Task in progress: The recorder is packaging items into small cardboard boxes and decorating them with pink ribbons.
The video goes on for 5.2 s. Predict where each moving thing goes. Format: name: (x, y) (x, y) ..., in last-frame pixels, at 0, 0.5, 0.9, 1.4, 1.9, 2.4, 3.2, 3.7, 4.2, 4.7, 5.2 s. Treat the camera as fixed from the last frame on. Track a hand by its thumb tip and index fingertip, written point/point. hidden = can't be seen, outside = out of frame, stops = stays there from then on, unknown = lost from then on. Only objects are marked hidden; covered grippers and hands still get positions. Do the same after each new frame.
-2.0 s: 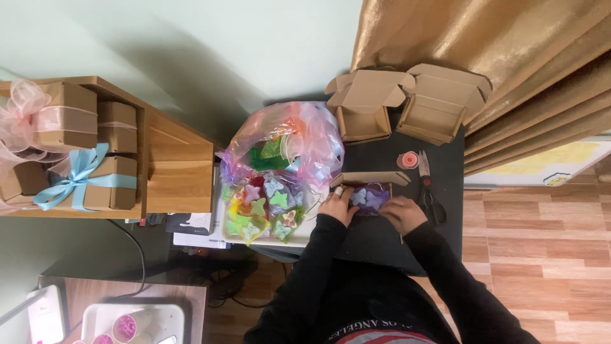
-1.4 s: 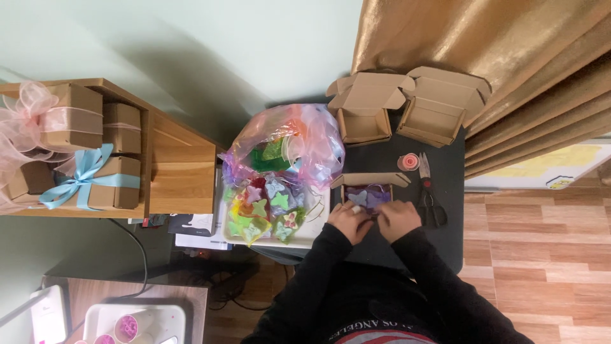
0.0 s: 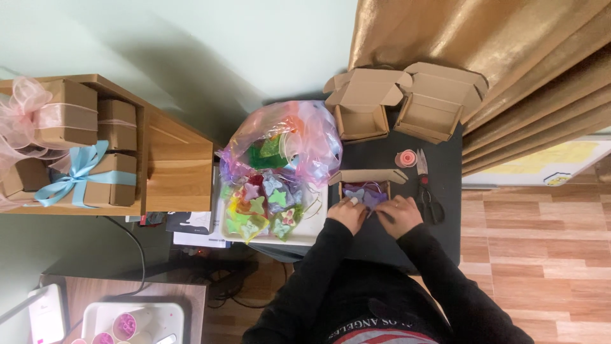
left hand: (366, 211)/(362, 210) (370, 221)/(366, 214) (365, 208)/(360, 208) (376, 219)/(362, 216) (370, 220)/(365, 213) (340, 197)/(322, 181) (377, 224)/(372, 215) (364, 220)/(365, 213) (355, 209)/(358, 209) (360, 217)/(357, 215) (361, 220)/(358, 212)
right hand: (380, 214)/(377, 210) (388, 220)/(375, 209) (388, 222)/(377, 205) (389, 222)/(378, 210) (382, 212)/(380, 192) (408, 186)/(414, 168) (378, 199)/(384, 186) (390, 202)/(391, 192) (377, 216)/(372, 205) (381, 218)/(378, 211) (389, 210)/(390, 212)

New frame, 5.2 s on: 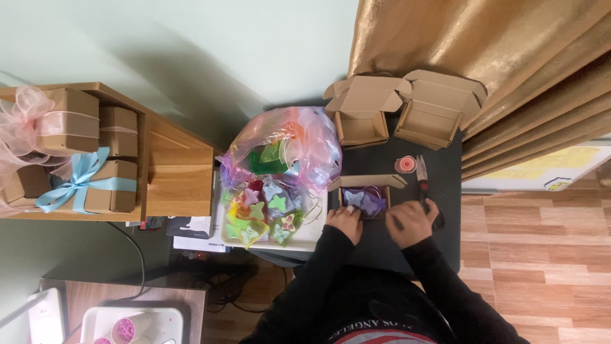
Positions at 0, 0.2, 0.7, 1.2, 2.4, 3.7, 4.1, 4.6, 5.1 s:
purple pouch with butterfly shapes: (365, 201) (364, 202) (364, 202) (363, 215) (371, 199) hidden hidden hidden hidden
left hand: (360, 223)/(357, 216) (353, 213)/(349, 210) (349, 206)/(335, 185) (351, 222)/(348, 195) (354, 215)/(342, 190) (360, 223)/(338, 178) (362, 223)/(341, 186) (362, 227)/(340, 193) (361, 229)/(338, 197)
right hand: (388, 214)/(389, 216) (402, 197)/(412, 189) (393, 188)/(397, 181) (387, 210)/(387, 191) (382, 227)/(385, 193) (382, 221)/(392, 186) (382, 222)/(404, 177) (384, 224)/(403, 178) (403, 209)/(407, 178)

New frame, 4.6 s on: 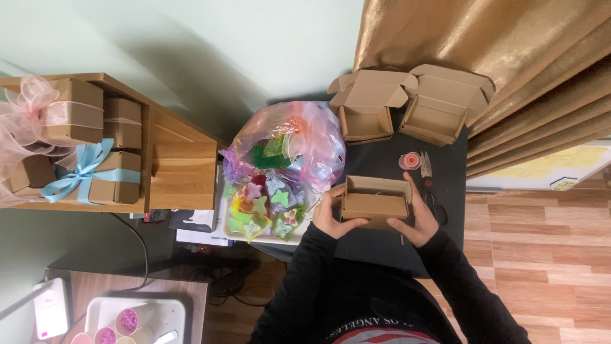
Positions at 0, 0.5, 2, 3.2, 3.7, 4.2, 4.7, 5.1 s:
small cardboard box: (376, 202) (375, 202) (376, 202) (381, 209) (381, 214) (381, 216) (381, 214) (382, 206)
left hand: (366, 222)/(344, 188) (365, 224)/(343, 192) (367, 220)/(344, 189) (373, 227)/(350, 201) (374, 231)/(350, 207) (374, 229)/(359, 189) (372, 220)/(357, 193) (374, 223)/(356, 206)
right hand: (389, 220)/(409, 175) (408, 205)/(413, 174) (410, 193)/(401, 178) (409, 197)/(406, 191) (404, 197)/(412, 197) (419, 192)/(413, 199) (396, 209)/(408, 200) (417, 195)/(406, 181)

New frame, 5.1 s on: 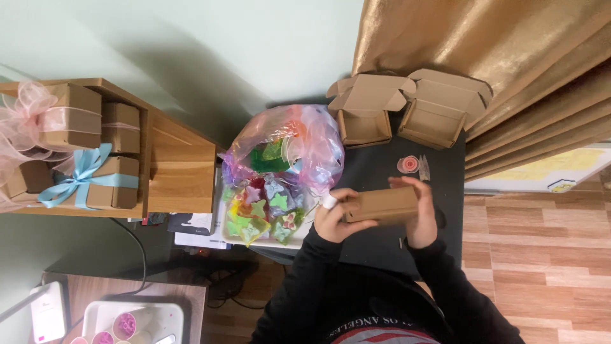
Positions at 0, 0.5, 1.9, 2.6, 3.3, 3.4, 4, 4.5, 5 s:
small cardboard box: (381, 206) (376, 205) (365, 203) stops
pink ribbon roll: (409, 164) (409, 164) (409, 164) (409, 164) (369, 169) (354, 177) (348, 191) stops
left hand: (373, 223)/(354, 206) (378, 232)/(349, 178) (361, 224)/(344, 184) (300, 180)/(298, 174) (316, 181)/(310, 168) (329, 189)/(321, 160) (353, 200)/(350, 184) (349, 194)/(338, 184) (350, 195)/(340, 185)
right hand: (415, 195)/(404, 181) (390, 217)/(400, 179) (371, 196)/(394, 184) (381, 182)/(394, 167) (366, 175)/(371, 166) (354, 184)/(360, 172) (364, 193)/(365, 187) (397, 169)/(398, 166) (399, 169)/(403, 168)

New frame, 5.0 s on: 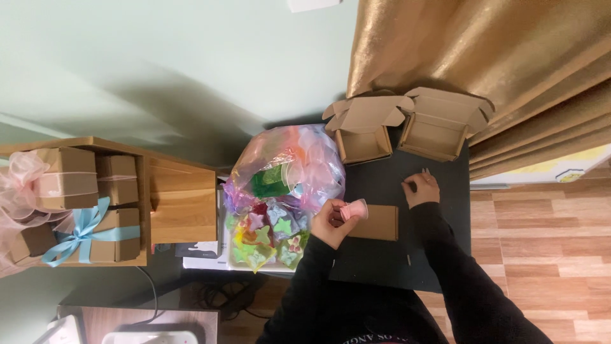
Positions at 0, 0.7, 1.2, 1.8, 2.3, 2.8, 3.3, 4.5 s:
pink ribbon roll: (354, 210) (364, 225) (369, 241) (372, 257) (343, 260) (360, 240) (360, 266) (315, 221)
left hand: (356, 217)/(345, 207) (370, 235)/(366, 220) (386, 244)/(377, 237) (386, 272)/(384, 267) (356, 250)/(355, 252) (363, 213)/(370, 224) (365, 257)/(367, 255) (309, 225)/(306, 208)
right hand: (403, 182)/(408, 181) (375, 227)/(370, 221) (397, 209)/(392, 206) (444, 173)/(441, 173) (481, 171)/(474, 172) (371, 238)/(361, 206) (410, 185)/(403, 176) (408, 161)/(403, 140)

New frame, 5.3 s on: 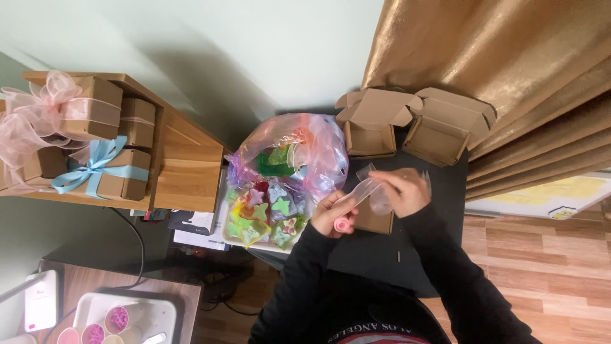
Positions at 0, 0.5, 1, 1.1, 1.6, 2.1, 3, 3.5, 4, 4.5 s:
pink ribbon roll: (342, 225) (328, 242) (324, 217) (313, 218) (290, 204) (314, 204) (335, 208) (339, 209) (350, 213) (354, 217)
black-handled scissors: (431, 205) (431, 205) (431, 205) (431, 205) (431, 205) (431, 205) (403, 234) (388, 237) (381, 228) (377, 225)
left hand: (351, 201)/(350, 202) (346, 213)/(344, 212) (321, 204)/(327, 198) (313, 205)/(316, 199) (294, 192)/(291, 191) (328, 203)/(328, 195) (350, 211)/(349, 177) (357, 217)/(354, 179) (363, 220)/(371, 188) (365, 221)/(376, 204)
right hand: (380, 182)/(373, 173) (407, 157)/(403, 150) (430, 153)/(427, 148) (431, 155)/(430, 150) (411, 172)/(413, 159) (421, 230)/(438, 222) (411, 261)/(404, 242) (390, 259)/(385, 243) (384, 255)/(376, 239) (379, 253)/(373, 240)

